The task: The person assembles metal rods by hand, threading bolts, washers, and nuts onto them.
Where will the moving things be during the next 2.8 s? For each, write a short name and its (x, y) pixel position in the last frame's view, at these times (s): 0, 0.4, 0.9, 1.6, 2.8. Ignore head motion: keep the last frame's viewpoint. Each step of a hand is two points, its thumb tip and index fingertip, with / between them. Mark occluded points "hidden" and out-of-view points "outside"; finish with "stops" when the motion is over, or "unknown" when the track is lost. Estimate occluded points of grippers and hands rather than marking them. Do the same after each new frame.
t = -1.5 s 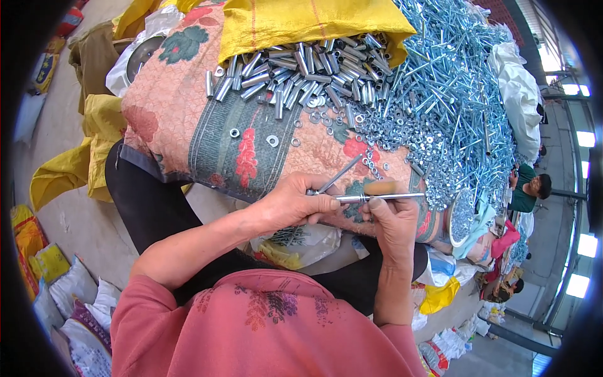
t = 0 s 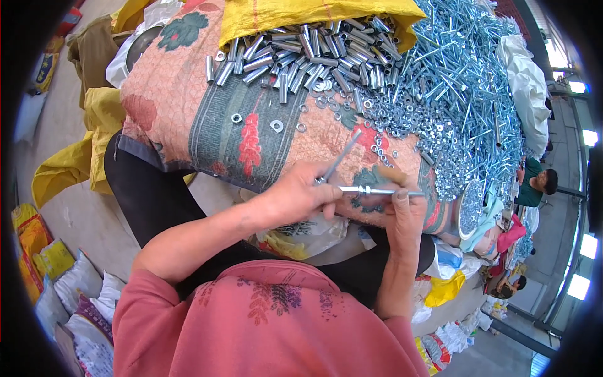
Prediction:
bare long steel bolt: (340, 157) (346, 168) (361, 198) (335, 176) (323, 116)
left hand: (340, 189)/(338, 191) (342, 197)/(340, 200) (344, 211)/(339, 199) (344, 190)/(353, 181) (312, 139)/(328, 138)
right hand: (396, 189)/(383, 170) (408, 186)/(388, 166) (374, 194)/(367, 196) (384, 143)/(385, 139) (351, 122)/(346, 103)

